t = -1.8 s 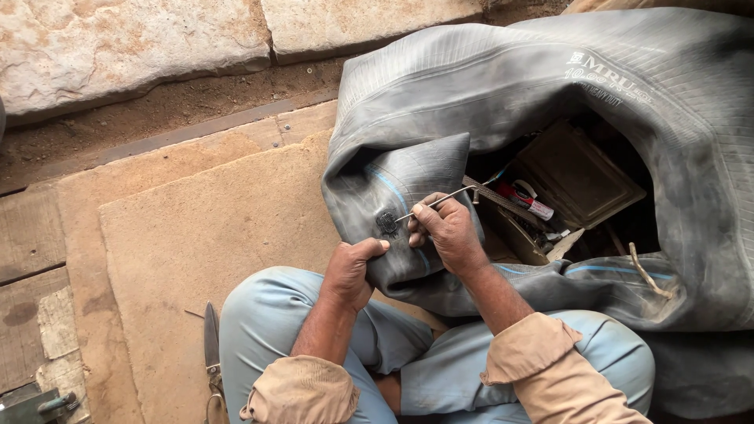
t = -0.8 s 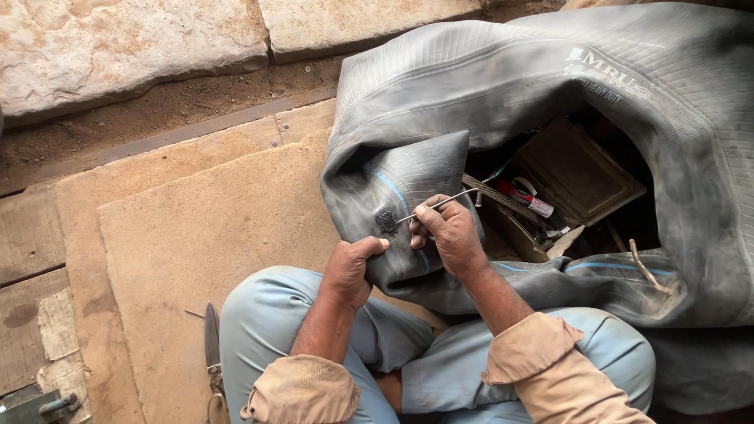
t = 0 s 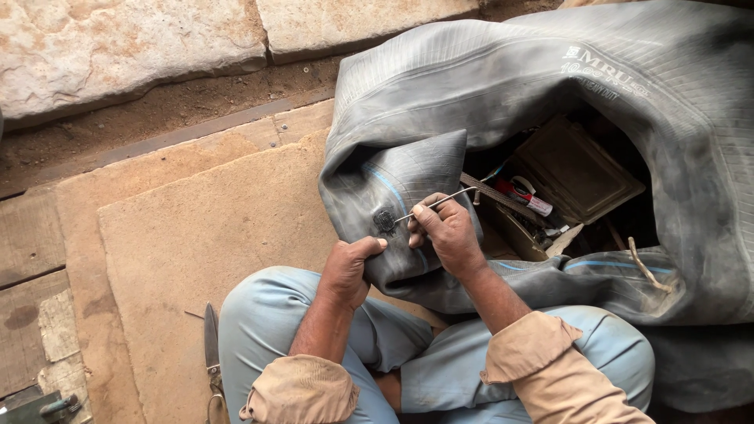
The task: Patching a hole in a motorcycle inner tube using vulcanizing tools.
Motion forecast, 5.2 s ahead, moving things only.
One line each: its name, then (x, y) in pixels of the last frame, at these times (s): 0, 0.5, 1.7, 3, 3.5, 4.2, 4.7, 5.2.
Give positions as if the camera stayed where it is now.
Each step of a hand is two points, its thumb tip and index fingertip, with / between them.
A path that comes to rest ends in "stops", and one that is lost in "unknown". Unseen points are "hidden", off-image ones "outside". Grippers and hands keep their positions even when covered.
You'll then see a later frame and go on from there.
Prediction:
bent metal rod tool: (438, 203) (440, 204) (439, 240) (432, 251) (428, 257) (427, 253) (432, 253) (423, 257)
left hand: (380, 242)/(388, 235) (381, 240)/(388, 232) (356, 210)/(374, 210) (361, 217)/(370, 215) stops
right hand: (419, 207)/(416, 212) (421, 208)/(417, 213) (407, 230)/(408, 234) (401, 235)/(404, 239) (399, 236)/(401, 242) (398, 236)/(401, 240) (406, 234)/(405, 239) (396, 239)/(395, 237)

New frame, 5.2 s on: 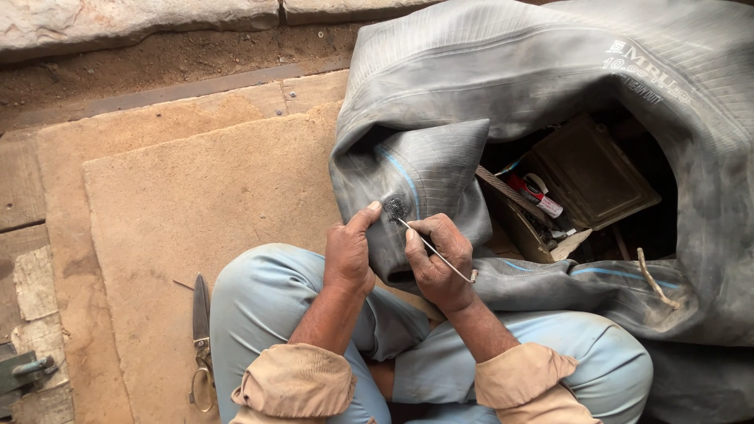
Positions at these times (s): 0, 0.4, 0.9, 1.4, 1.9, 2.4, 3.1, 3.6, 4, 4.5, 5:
bent metal rod tool: (438, 253) (441, 251) (434, 254) (437, 253) (427, 264) (434, 251) (433, 252) (427, 260) (437, 249) stops

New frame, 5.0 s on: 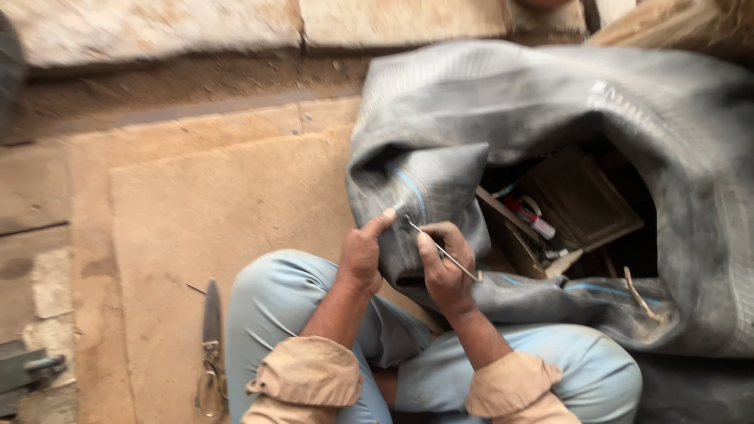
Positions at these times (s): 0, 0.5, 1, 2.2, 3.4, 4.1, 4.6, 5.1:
bent metal rod tool: (444, 252) (474, 273) (492, 249) (444, 242) (437, 239) (440, 237) (450, 233) (436, 230)
gray rubber inner tube: (538, 128) (546, 144) (551, 127) stops
left hand: (390, 213)/(401, 213) (401, 220)/(411, 220) (411, 238)/(417, 231) (391, 204)/(404, 205) stops
right hand: (423, 233)/(422, 231) (455, 242)/(455, 232) (507, 258)/(489, 221) (431, 234)/(427, 221) (433, 237)/(421, 220) (429, 232)/(424, 217) (436, 233)/(428, 214) (432, 226)/(420, 211)

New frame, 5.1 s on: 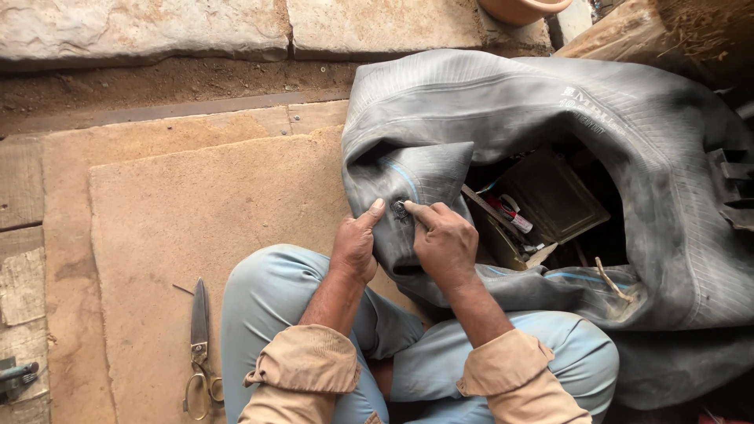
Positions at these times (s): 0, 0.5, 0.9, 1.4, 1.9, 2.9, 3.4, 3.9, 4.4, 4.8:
bent metal rod tool: (421, 220) (450, 230) (468, 187) (449, 211) (445, 210) (445, 212) (442, 212) (442, 209) stops
left hand: (380, 200)/(389, 198) (392, 211)/(395, 204) (396, 221)/(399, 215) (383, 199)/(392, 202) (384, 203)/(391, 206) stops
right hand: (417, 217)/(406, 202) (458, 207)/(447, 192) (453, 197)/(443, 191) (436, 214)/(432, 208) (431, 212)/(427, 207) (429, 214)/(426, 210) (429, 214)/(424, 210) (430, 211)/(426, 209) (422, 215)/(420, 213) (424, 209)/(422, 210)

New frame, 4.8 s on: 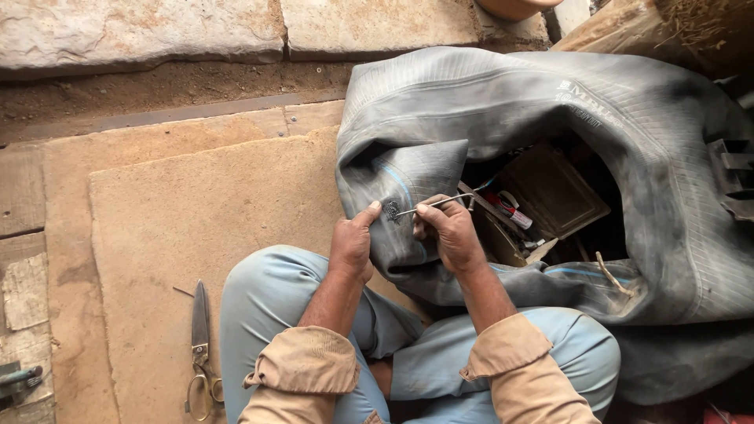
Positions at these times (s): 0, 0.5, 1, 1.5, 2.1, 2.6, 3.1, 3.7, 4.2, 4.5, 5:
bent metal rod tool: (437, 203) (434, 201) (434, 198) (432, 194) (433, 191) (435, 191) (434, 190) (430, 188) (427, 187) (454, 181) (463, 200)
left hand: (376, 204)/(385, 203) (377, 203)/(385, 206) (376, 201)/(384, 201) (375, 202)/(384, 202) (377, 202)/(386, 200) (377, 202)/(386, 201) (377, 203)/(387, 200) (383, 215)/(388, 207) (385, 217)/(390, 206) (385, 213)/(390, 209) (399, 226)/(401, 213)
right hand: (422, 207)/(420, 208) (415, 208)/(415, 210) (411, 206)/(412, 207) (414, 199)/(414, 203) (415, 196)/(414, 202) (418, 193)/(417, 199) (415, 193)/(416, 200) (419, 189)/(416, 197) (414, 190)/(415, 201) (437, 189)/(430, 187) (461, 202)/(454, 193)

